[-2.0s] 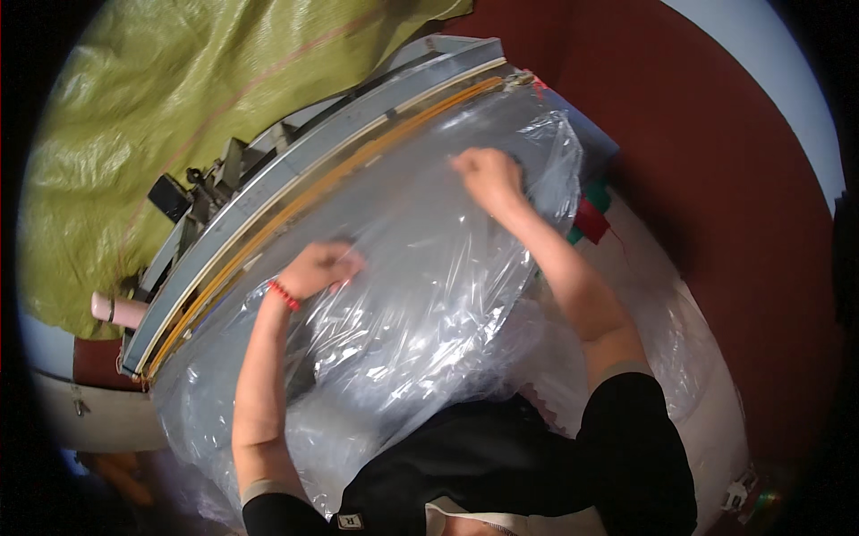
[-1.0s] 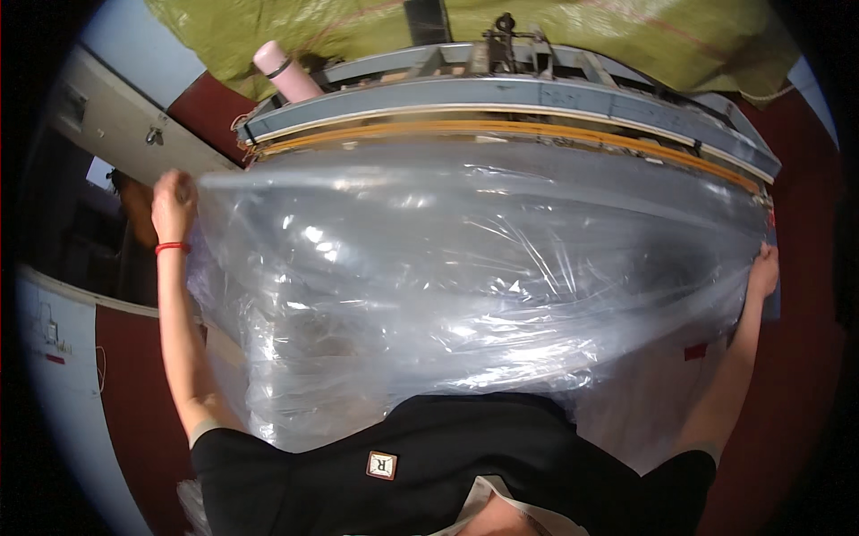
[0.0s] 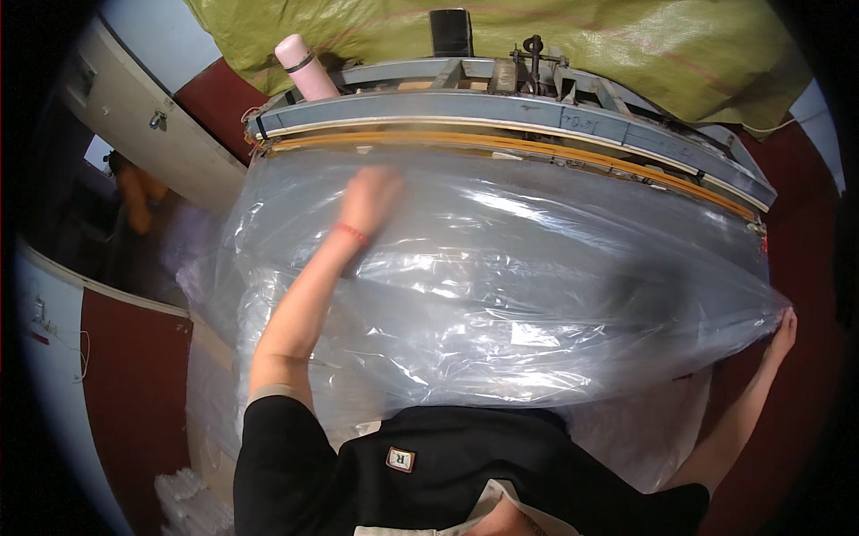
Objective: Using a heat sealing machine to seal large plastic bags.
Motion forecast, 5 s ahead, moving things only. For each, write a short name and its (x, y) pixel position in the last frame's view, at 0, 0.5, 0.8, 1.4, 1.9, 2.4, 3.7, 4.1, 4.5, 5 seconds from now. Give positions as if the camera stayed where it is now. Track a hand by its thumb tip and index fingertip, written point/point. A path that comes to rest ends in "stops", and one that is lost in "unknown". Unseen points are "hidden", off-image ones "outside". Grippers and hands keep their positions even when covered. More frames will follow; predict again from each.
large clear plastic bag: (476, 288) (515, 282) (509, 265) (513, 274) (461, 278) (462, 290) (512, 271) (510, 267) (516, 284) (532, 310)
left hand: (404, 187)/(403, 171) (349, 138)/(354, 140) (326, 136)/(327, 143) (319, 140)/(322, 141) (299, 183)/(296, 185) (340, 225)/(324, 194) (311, 139)/(313, 144) (294, 145)/(294, 148) (290, 158)/(289, 156) (449, 392)/(453, 381)
right hand: (791, 314)/(787, 312) (778, 260)/(775, 258) (740, 206)/(740, 211) (760, 208)/(760, 213) (582, 191)/(590, 193) (745, 279)/(749, 288) (736, 201)/(735, 207) (741, 204)/(745, 206) (779, 250)/(792, 253) (784, 294)/(782, 289)

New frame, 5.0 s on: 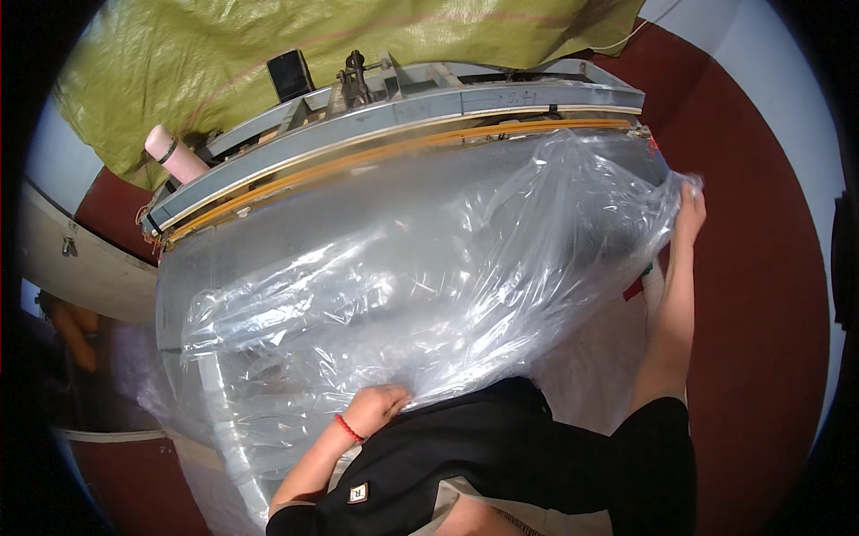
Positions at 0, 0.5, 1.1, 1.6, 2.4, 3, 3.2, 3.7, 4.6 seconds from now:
large clear plastic bag: (450, 301) (396, 287) (406, 303) (415, 295) (400, 299) (437, 273) (469, 264) (476, 264) (395, 292)
left hand: (401, 402)/(400, 390) (140, 299)/(138, 287) (380, 168)/(372, 176) (367, 408)/(385, 404) (189, 267)/(183, 265) (206, 227)/(195, 237) (457, 219)/(461, 223) (575, 376)/(601, 356) (282, 278)/(271, 247)
right hand: (686, 185)/(683, 182) (493, 101)/(468, 133) (417, 177)/(406, 171) (569, 107)/(564, 106) (675, 183)/(679, 188) (663, 170)/(666, 172) (674, 179)/(669, 183) (668, 175)/(664, 179) (681, 178)/(680, 177)

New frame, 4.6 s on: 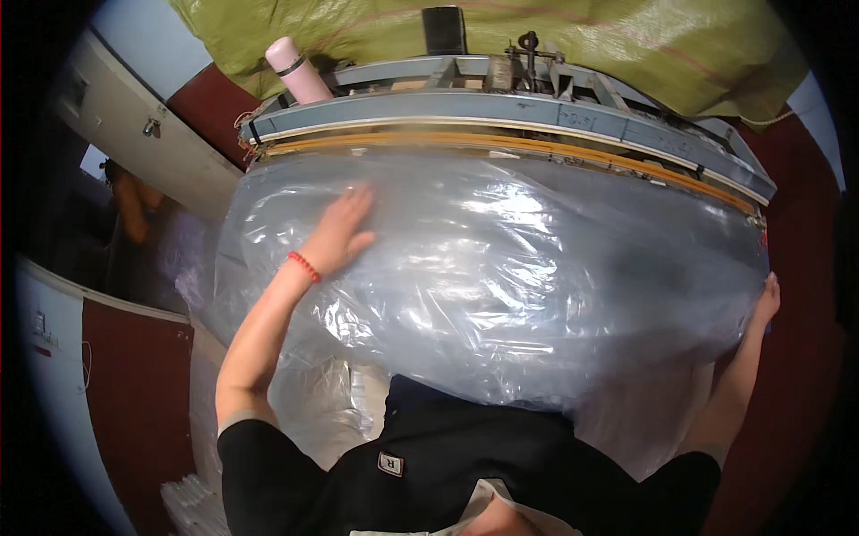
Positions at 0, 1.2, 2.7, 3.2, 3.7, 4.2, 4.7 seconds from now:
large clear plastic bag: (476, 281) (526, 275) (492, 287) (462, 320) (484, 302) (532, 292) (548, 298)
left hand: (378, 235)/(375, 199) (310, 146)/(314, 153) (343, 195)/(343, 192) (322, 314)/(322, 313) (182, 191)/(179, 187) (260, 191)/(252, 178) (611, 367)/(626, 351)
right hand: (771, 275)/(770, 272) (760, 234)/(759, 234) (744, 198)/(755, 185) (596, 212)/(599, 213) (785, 317)/(784, 322) (766, 289)/(765, 295) (766, 285)/(767, 291)

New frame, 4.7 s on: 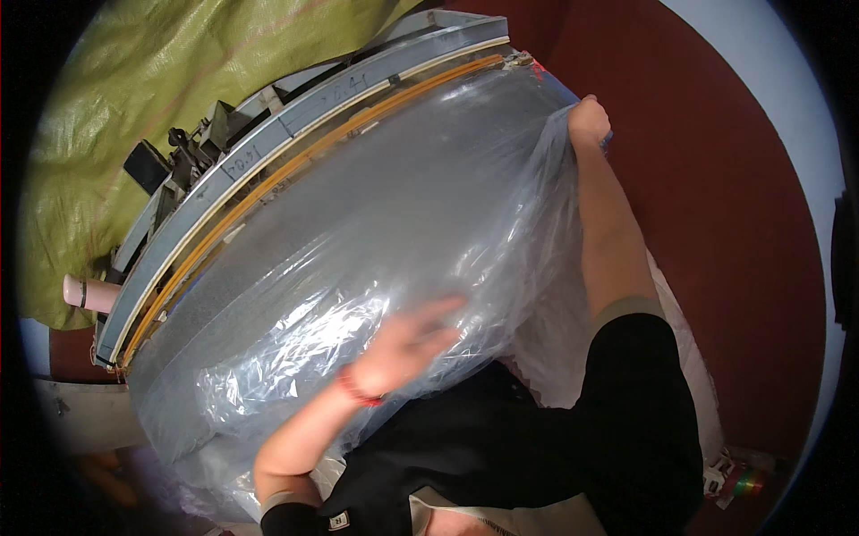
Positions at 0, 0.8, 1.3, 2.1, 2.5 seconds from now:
large clear plastic bag: (389, 288) (314, 367) (326, 343) (325, 318) (325, 289)
left hand: (441, 330)/(447, 303) (147, 465)/(145, 465) (210, 387)/(191, 366) (157, 350)/(160, 350) (134, 344)/(141, 349)
right hand: (582, 104)/(589, 107) (583, 100)/(589, 102) (585, 99)/(592, 100) (605, 86)/(603, 86) (489, 63)/(494, 67)

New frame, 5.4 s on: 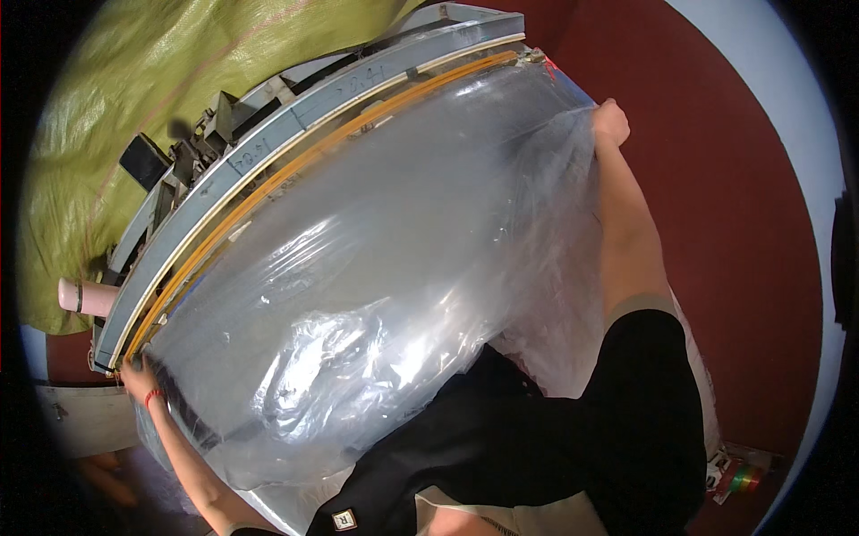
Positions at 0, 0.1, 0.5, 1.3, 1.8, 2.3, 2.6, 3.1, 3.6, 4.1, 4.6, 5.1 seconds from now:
large clear plastic bag: (383, 288) (389, 288) (385, 280) (375, 334) (354, 336) (356, 333) (361, 327) (347, 285) (340, 278) (335, 284) (325, 349) (329, 388)
left hand: (140, 355)/(125, 355) (181, 295)/(183, 286) (480, 325)/(460, 286) (303, 397)/(302, 387) (217, 409)/(209, 409) (208, 353)/(197, 345) (193, 339)/(188, 341) (143, 339)/(146, 340) (135, 339)/(142, 343) (132, 353)/(149, 369) (175, 326)/(185, 324) (186, 368)/(188, 360)
right hand: (602, 108)/(607, 111) (612, 111)/(616, 114) (609, 111)/(611, 113) (602, 104)/(607, 105) (609, 106)/(616, 108) (610, 105)/(617, 109) (624, 102)/(623, 103) (543, 68)/(545, 70) (518, 55)/(525, 58) (527, 60)/(535, 55) (565, 67)/(573, 55) (199, 343)/(196, 340)

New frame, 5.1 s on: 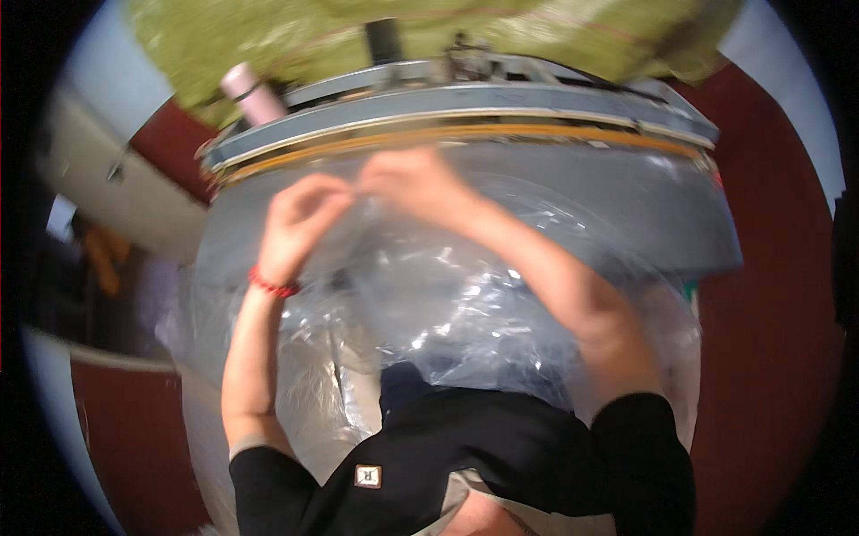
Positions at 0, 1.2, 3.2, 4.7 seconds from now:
large clear plastic bag: (463, 295) (519, 271) (446, 260) (446, 285)
left hand: (344, 198)/(349, 194) (252, 166)/(257, 164) (280, 176)/(285, 176) (225, 320)/(226, 314)
right hand: (371, 189)/(368, 187) (675, 200)/(676, 209) (648, 135)/(652, 127) (654, 155)/(654, 160)

